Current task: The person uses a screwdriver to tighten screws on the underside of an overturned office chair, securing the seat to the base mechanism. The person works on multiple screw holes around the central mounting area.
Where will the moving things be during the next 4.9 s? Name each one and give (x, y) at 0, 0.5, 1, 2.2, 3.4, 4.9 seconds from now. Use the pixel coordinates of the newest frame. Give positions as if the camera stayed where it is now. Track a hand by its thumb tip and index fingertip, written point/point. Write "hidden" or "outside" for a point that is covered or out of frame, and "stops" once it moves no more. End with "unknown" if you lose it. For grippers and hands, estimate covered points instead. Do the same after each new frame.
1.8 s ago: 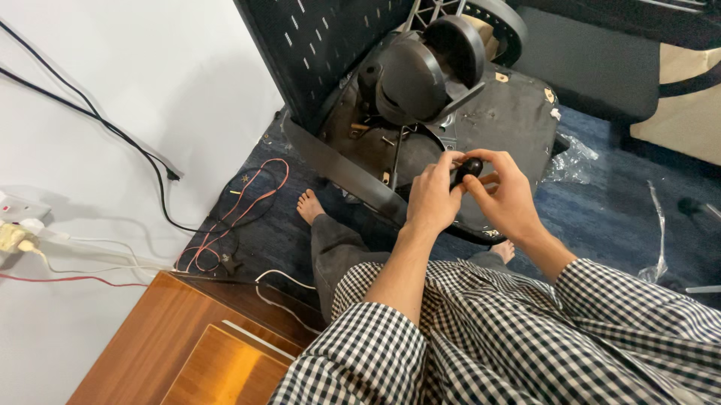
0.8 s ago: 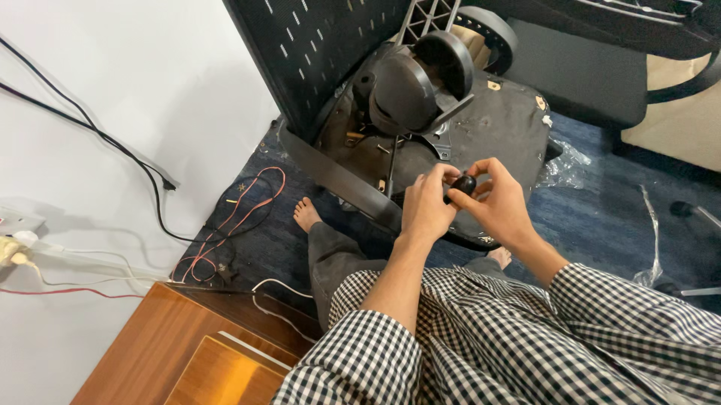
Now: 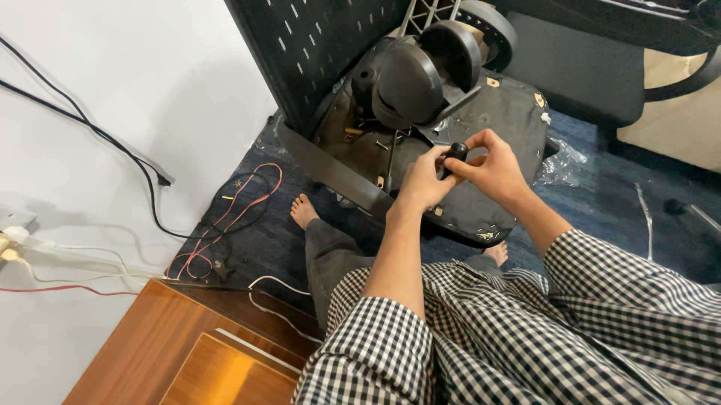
black-handled screwdriver: (454, 154) (459, 163) (455, 181) (464, 180) (455, 174) (457, 181)
left hand: (458, 177)/(452, 149) (457, 185)/(453, 157) (455, 194)/(451, 169) (463, 199)/(456, 170) (451, 189)/(452, 162) (459, 193)/(459, 169)
right hand: (450, 165)/(465, 151) (446, 169)/(469, 154) (453, 192)/(468, 169) (455, 182)/(469, 169) (453, 186)/(462, 160) (455, 189)/(472, 172)

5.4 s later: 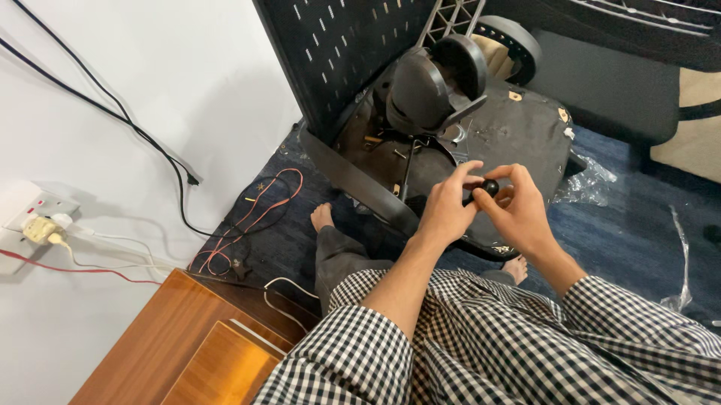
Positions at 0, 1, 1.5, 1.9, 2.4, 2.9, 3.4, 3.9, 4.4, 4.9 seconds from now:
left hand: (482, 200)/(479, 164) (477, 207)/(482, 181) (478, 208)/(477, 172) (475, 214)/(479, 176) (475, 206)/(475, 168) (479, 203)/(478, 170) (476, 200)/(476, 176) (478, 203)/(478, 172) (475, 204)/(480, 176) (475, 201)/(473, 171)

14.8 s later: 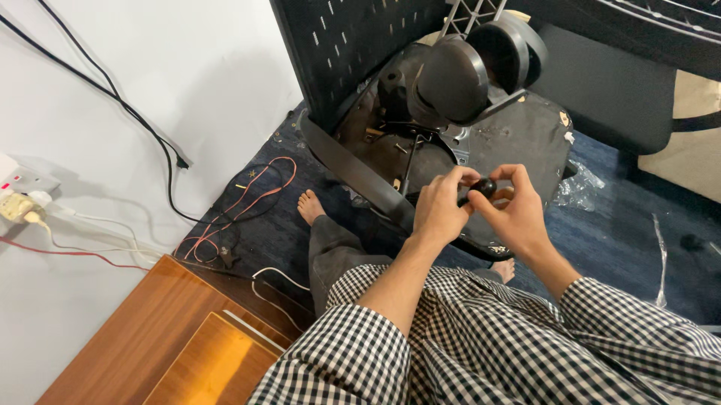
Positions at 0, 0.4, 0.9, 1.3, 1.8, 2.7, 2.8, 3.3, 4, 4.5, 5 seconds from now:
right hand: (475, 195)/(493, 177) (478, 194)/(493, 174) (477, 190)/(485, 172) (475, 192)/(481, 169) (471, 195)/(483, 175) (474, 199)/(488, 176) (475, 198)/(488, 171) (475, 196)/(484, 172) (471, 197)/(483, 173) (471, 196)/(486, 176) (469, 202)/(484, 182)

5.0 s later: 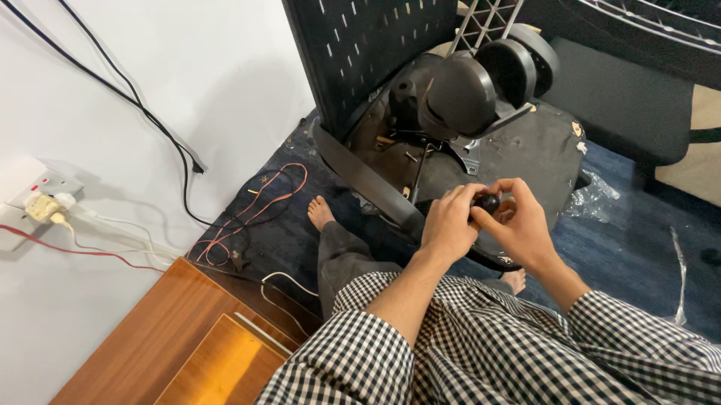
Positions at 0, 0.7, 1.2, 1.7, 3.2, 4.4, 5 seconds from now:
left hand: (480, 218)/(485, 187) (480, 222)/(483, 191) (478, 219)/(482, 187) (482, 211)/(483, 181) (486, 212)/(484, 186) (484, 210)/(476, 173) (483, 213)/(477, 182)

